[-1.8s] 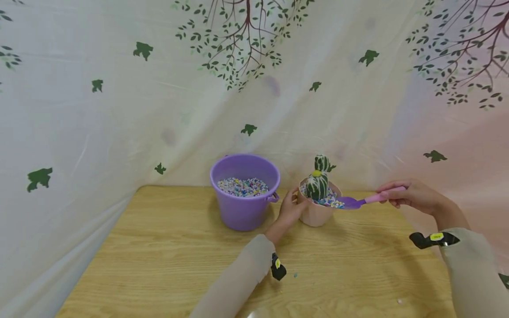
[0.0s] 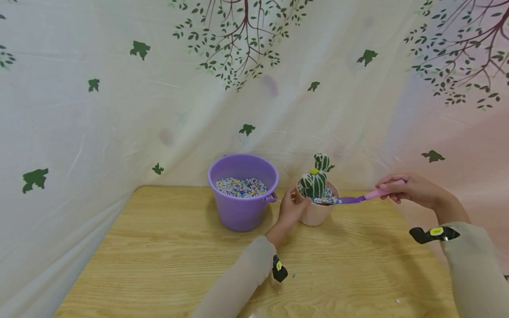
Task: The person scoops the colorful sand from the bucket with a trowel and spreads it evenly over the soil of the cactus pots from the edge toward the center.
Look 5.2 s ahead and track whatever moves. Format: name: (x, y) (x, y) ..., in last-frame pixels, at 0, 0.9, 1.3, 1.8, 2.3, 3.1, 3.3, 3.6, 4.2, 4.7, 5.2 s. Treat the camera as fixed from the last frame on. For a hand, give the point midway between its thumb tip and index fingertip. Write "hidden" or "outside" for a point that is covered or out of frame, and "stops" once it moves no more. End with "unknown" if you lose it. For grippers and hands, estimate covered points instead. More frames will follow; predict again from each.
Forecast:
purple trowel with pink handle: (364, 198) (366, 195) (367, 194) (361, 195) (360, 193) (358, 186) (348, 178) (313, 168) (260, 179) (256, 178) (252, 180)
left hand: (304, 192) (301, 191) (302, 191) (302, 191) (302, 191) (302, 190) (300, 179) (246, 155) (209, 172) stops
right hand: (381, 189) (382, 185) (383, 184) (376, 185) (380, 186) (378, 182) (368, 175) (334, 164) (272, 168) (267, 166) (264, 173)

